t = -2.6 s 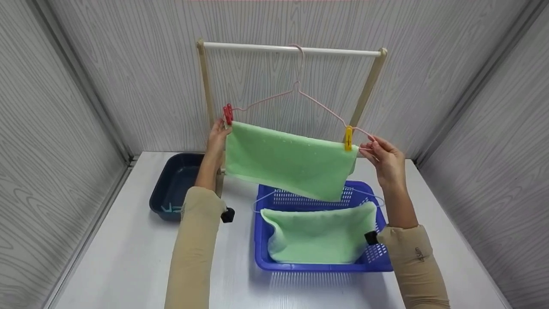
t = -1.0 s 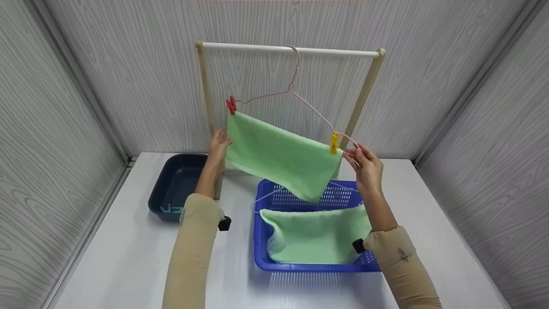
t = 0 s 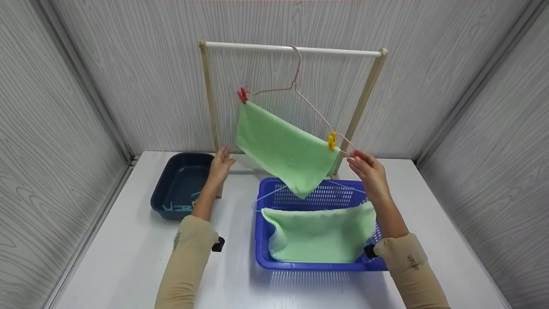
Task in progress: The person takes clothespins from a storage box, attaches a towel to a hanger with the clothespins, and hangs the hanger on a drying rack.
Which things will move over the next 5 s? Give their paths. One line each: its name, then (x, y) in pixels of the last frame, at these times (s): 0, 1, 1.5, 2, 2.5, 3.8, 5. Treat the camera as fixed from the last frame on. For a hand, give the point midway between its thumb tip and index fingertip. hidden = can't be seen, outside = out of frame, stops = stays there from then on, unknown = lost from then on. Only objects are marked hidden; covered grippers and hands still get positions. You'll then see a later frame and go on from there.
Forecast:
left hand: (227, 147) (214, 165) (207, 168) (196, 173) (190, 186) (189, 200) (176, 201)
right hand: (353, 150) (371, 213) stops

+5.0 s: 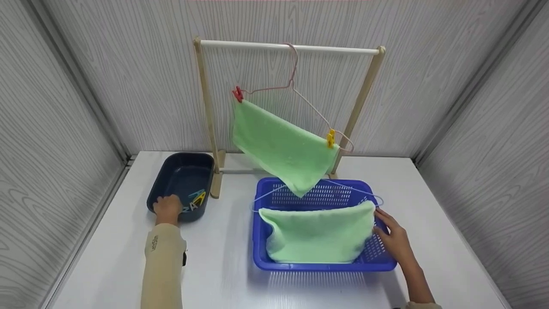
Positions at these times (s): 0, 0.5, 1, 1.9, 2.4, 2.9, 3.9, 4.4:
turquoise clothespin: hidden hidden hidden (187, 192) (188, 188) (189, 183) (196, 177) (206, 185)
left hand: (173, 202) (174, 200) (174, 195) (184, 189) (188, 182) (186, 174) (194, 167) (202, 172)

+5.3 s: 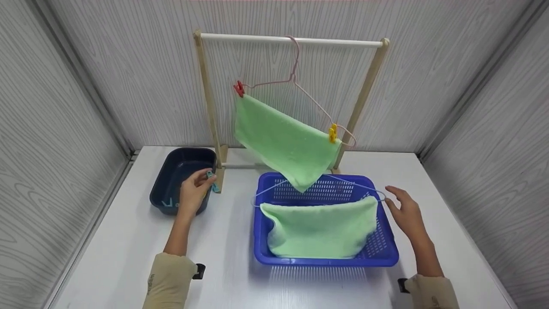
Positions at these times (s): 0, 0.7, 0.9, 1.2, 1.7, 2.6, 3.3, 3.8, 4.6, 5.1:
blue wire hanger: (324, 173) (324, 175) (324, 174) (324, 174) (327, 173) (332, 172) (337, 171) (338, 169) (360, 165) (364, 169)
right hand: (382, 190) (366, 185) (364, 185) (365, 185) (370, 186) (378, 192) (385, 195) (384, 195) (398, 205) (400, 205)

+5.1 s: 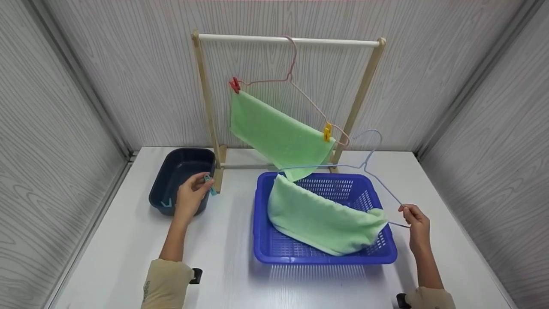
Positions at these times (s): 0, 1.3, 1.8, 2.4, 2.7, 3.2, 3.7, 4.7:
blue wire hanger: (362, 168) (343, 161) (344, 155) (338, 153) (337, 153) (338, 153) (332, 152) (332, 151)
green towel: (324, 221) (323, 213) (324, 206) (321, 203) (320, 204) stops
turquoise clothespin: (211, 185) (218, 181) (227, 178) (234, 177) (236, 178) (240, 177) (241, 177) (246, 178)
left hand: (208, 172) (215, 172) (223, 172) (228, 171) (230, 171) (233, 172) (236, 173) (241, 173)
right hand: (398, 204) (396, 185) (397, 180) (394, 176) (394, 176) (392, 175) (390, 174) (389, 172)

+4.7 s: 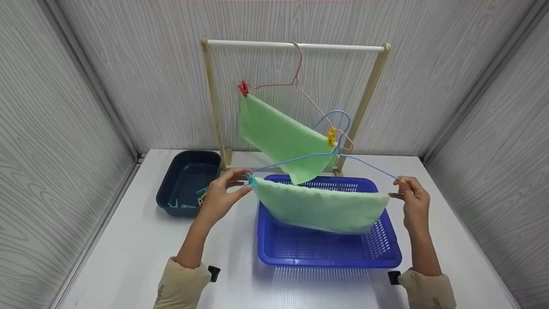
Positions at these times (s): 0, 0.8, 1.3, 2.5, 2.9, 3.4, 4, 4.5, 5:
left hand: (247, 175) (251, 177) (250, 177) (248, 179) (249, 177) (246, 173) (245, 173) (224, 166) (205, 167)

